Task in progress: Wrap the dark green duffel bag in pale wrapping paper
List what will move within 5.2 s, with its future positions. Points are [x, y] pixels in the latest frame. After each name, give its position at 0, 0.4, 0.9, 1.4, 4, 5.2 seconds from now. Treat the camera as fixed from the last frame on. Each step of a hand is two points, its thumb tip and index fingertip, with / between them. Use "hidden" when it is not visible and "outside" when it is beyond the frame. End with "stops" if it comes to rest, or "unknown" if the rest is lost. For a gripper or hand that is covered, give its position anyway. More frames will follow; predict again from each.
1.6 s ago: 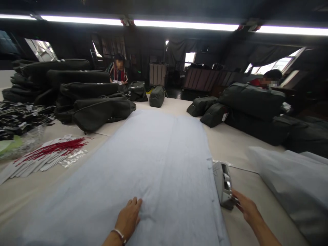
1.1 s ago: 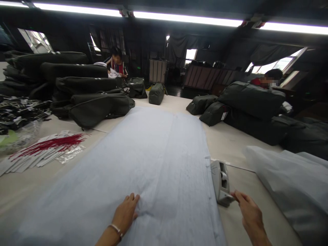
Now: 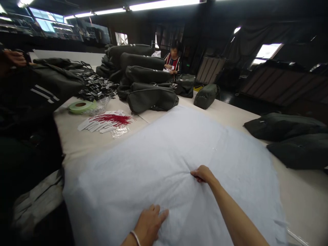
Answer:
pale wrapping paper sheets: [179, 174] [181, 174] [190, 171] [192, 191] [189, 176] [189, 176]
left hand: [153, 237]/[168, 211] [161, 236]/[169, 207] [180, 204]/[180, 182] outside/[137, 241] outside outside
right hand: [189, 173]/[196, 177] [197, 175]/[201, 168] [192, 163]/[197, 155] outside outside outside

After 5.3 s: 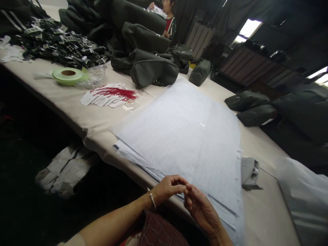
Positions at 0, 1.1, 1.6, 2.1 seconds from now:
left hand: [187, 189]/[189, 186] [182, 204]/[186, 195] [177, 193]/[176, 192] [176, 184]/[174, 187]
right hand: [192, 190]/[187, 187] [188, 195]/[184, 193] [180, 192]/[176, 189] [180, 189]/[180, 189]

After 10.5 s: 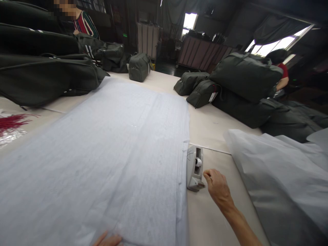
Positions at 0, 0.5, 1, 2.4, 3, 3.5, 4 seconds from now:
piece of clear tape: hidden hidden hidden hidden hidden [142, 177] [110, 163]
right hand: [205, 174]/[205, 177] [203, 190]/[203, 193] [211, 232]/[207, 233] unknown

